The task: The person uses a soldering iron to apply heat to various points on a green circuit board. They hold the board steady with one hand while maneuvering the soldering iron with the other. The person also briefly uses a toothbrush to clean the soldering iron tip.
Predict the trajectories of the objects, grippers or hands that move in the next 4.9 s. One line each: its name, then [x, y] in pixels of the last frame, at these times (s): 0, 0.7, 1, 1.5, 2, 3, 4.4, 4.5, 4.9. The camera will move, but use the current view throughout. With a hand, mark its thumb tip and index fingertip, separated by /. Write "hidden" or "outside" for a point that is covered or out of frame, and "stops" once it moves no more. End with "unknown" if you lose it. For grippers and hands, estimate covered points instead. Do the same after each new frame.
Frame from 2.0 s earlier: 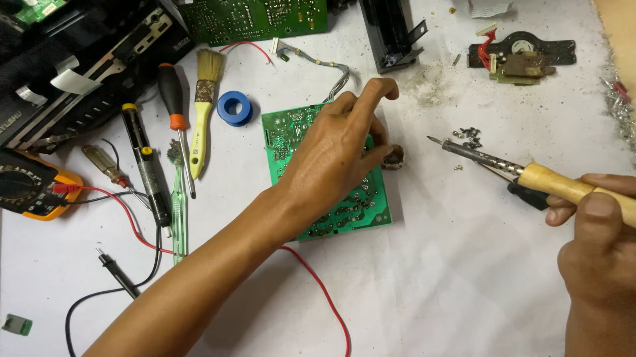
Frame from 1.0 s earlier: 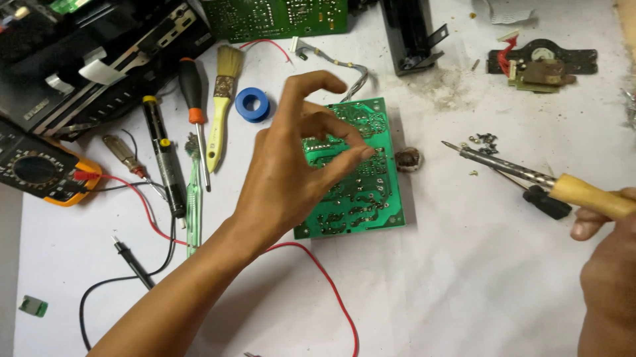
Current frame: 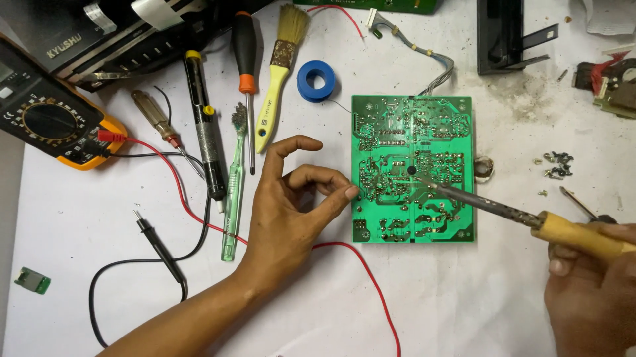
soldering iron with wooden handle: [537, 224] [547, 231] [545, 233] [536, 239] [501, 261] [495, 254] [503, 253] [502, 251] [496, 251]
right hand: [578, 249]/[597, 240] [583, 260]/[597, 246] [585, 256]/[598, 245] [582, 258]/[599, 260] [542, 292]/[555, 265] [539, 299]/[547, 259] [552, 275]/[565, 258] [550, 274]/[561, 257] [538, 276]/[551, 254]

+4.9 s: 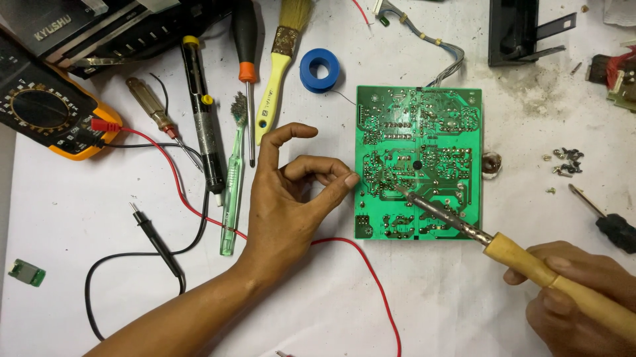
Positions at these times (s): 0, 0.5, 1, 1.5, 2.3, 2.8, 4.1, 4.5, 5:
right hand: [545, 276]/[560, 253] [556, 304]/[552, 256] [573, 309]/[576, 259] [558, 285]/[574, 264] [548, 278]/[561, 256] [545, 278]/[563, 253] [544, 277]/[565, 256] [549, 261]/[502, 267] [548, 262]/[510, 262]

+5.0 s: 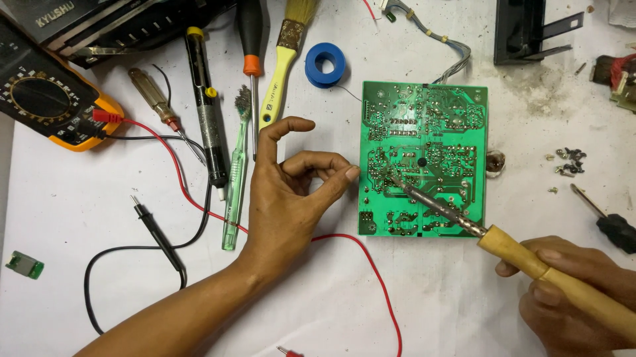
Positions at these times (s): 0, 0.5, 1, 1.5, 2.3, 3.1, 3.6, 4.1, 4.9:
soldering iron with wooden handle: [497, 242] [503, 247] [513, 250] [502, 246] [498, 244] [503, 248] [501, 245] [497, 243] [504, 244]
right hand: [549, 261]/[511, 261] [545, 275]/[564, 256] [579, 310]/[575, 261] [545, 275]/[562, 254] [551, 259]/[507, 264] [586, 310]/[561, 263] [537, 277]/[558, 252] [536, 280]/[548, 250] [543, 277]/[563, 255]

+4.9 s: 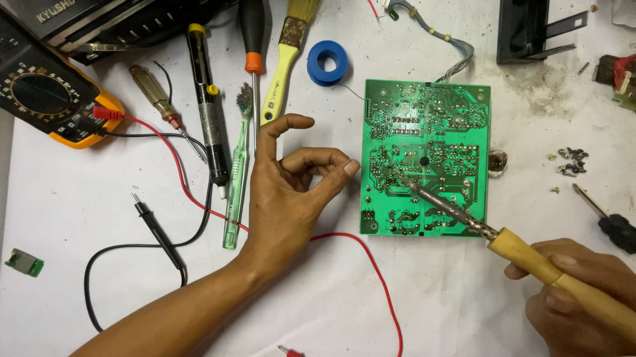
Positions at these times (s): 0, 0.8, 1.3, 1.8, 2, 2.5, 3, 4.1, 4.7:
soldering iron with wooden handle: [505, 244] [501, 244] [522, 244] [512, 247] [511, 248] [507, 247] [501, 244] stops
left hand: [351, 166]/[312, 127] [352, 166]/[313, 127] [358, 170]/[319, 131] [364, 171]/[323, 132] [364, 172]/[324, 131] [363, 170]/[323, 131] [365, 169]/[323, 131] [363, 168]/[321, 131] [357, 164]/[318, 128]
right hand: [544, 277]/[564, 255] [541, 272]/[557, 254] [592, 309]/[589, 255] [573, 267]/[525, 275] [572, 312]/[571, 261] [596, 311]/[566, 265] [540, 276]/[560, 254] [561, 301]/[557, 255] [542, 271]/[563, 253]

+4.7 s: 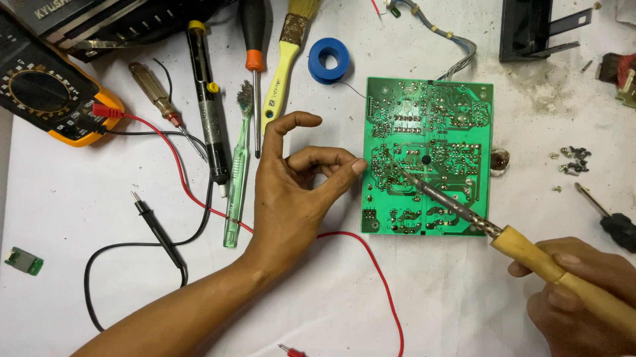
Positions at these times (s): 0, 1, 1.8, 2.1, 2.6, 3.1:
soldering iron with wooden handle: [508, 241] [504, 239] [511, 241] [504, 240] [501, 238] [526, 237]
left hand: [360, 164]/[320, 127] [361, 164]/[320, 128] [362, 164]/[321, 127] [361, 163]/[322, 129] [361, 164]/[320, 128] [348, 156]/[312, 124]
right hand: [544, 271]/[566, 254] [548, 266]/[561, 251] [561, 299]/[568, 251] [546, 272]/[560, 253] [543, 270]/[558, 250] [576, 268]/[590, 253]

